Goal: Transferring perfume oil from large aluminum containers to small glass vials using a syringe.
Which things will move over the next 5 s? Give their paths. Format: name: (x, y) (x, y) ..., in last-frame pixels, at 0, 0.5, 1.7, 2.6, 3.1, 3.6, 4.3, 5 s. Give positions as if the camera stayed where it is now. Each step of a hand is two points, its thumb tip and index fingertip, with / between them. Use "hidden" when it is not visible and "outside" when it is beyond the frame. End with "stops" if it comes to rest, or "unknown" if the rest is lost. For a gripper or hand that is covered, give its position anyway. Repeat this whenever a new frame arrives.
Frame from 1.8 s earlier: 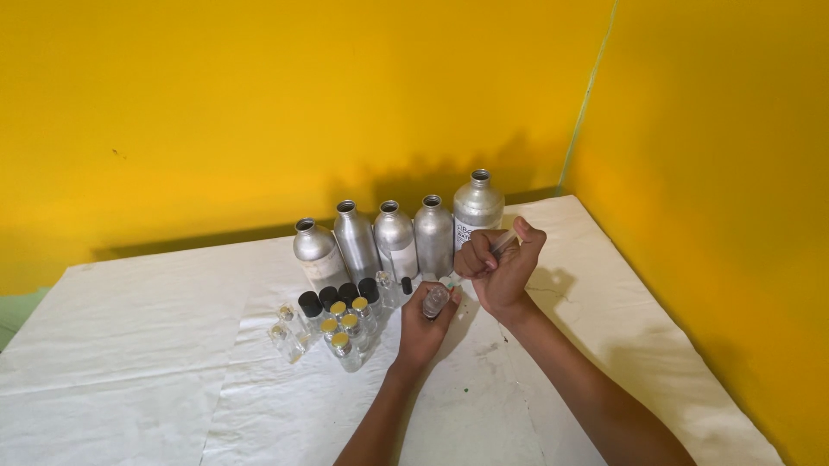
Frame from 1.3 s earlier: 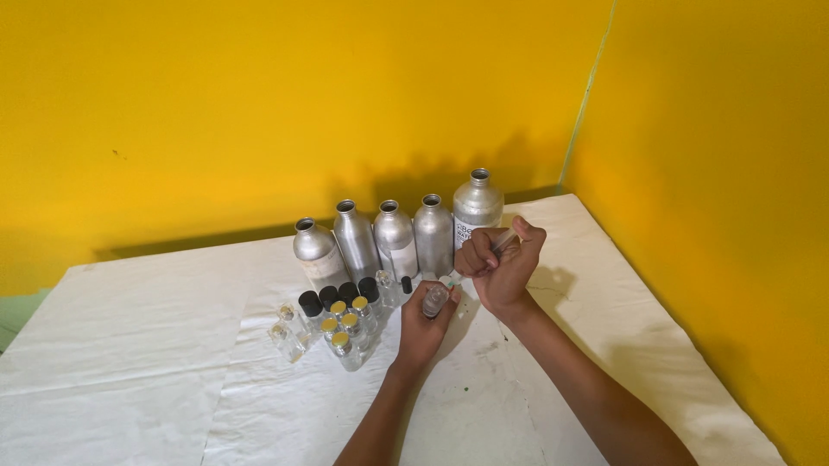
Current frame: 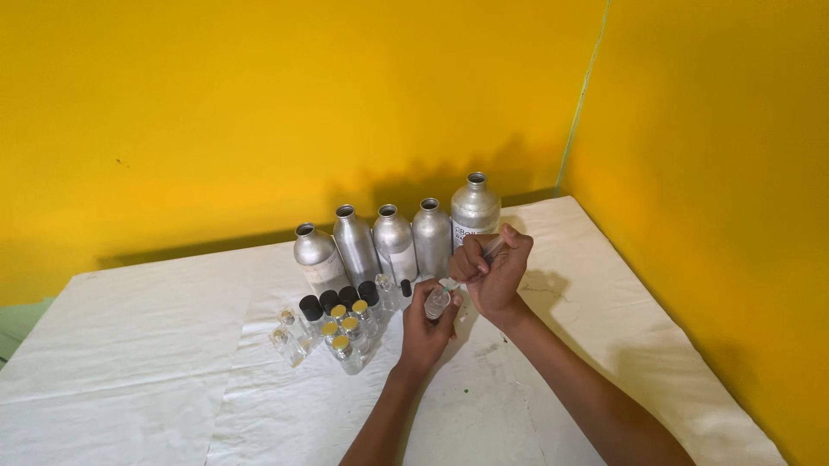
clear plastic syringe: (482, 259) (484, 259) (482, 261) (480, 263) (474, 263) (469, 270) (466, 278) (464, 277)
small uncapped clear glass vial: (437, 303) (439, 302) (434, 306) (445, 306) (450, 312) (444, 314) (434, 319) (428, 317)
left hand: (458, 297)/(445, 290) (454, 301)/(449, 291) (459, 296)/(449, 302) (464, 305)/(453, 292) (473, 311)/(453, 297) (462, 316)/(443, 298) (441, 331)/(435, 307) (439, 331)/(427, 307)
right hand: (511, 226)/(492, 267) (511, 226)/(494, 267) (512, 226)/(498, 268) (504, 230)/(492, 268) (491, 227)/(486, 266) (483, 237)/(478, 275) (483, 244)/(475, 282) (485, 250)/(477, 285)

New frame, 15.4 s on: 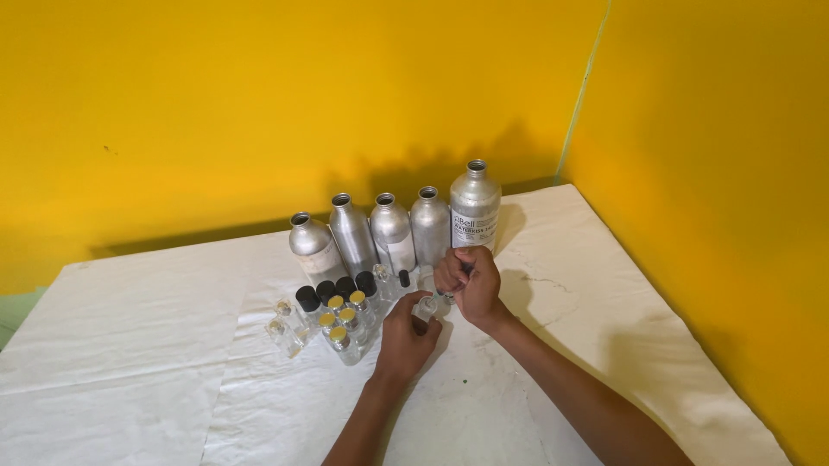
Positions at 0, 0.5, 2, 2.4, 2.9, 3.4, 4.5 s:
clear plastic syringe: (459, 272) (456, 272) (470, 228) (444, 161) (402, 157) (387, 180) (383, 188)
right hand: (461, 248)/(473, 276) (461, 251)/(467, 278) (496, 207)/(481, 208) (463, 140)/(457, 143) (414, 131)/(408, 140) (399, 150)/(383, 166) (383, 167)/(368, 146)

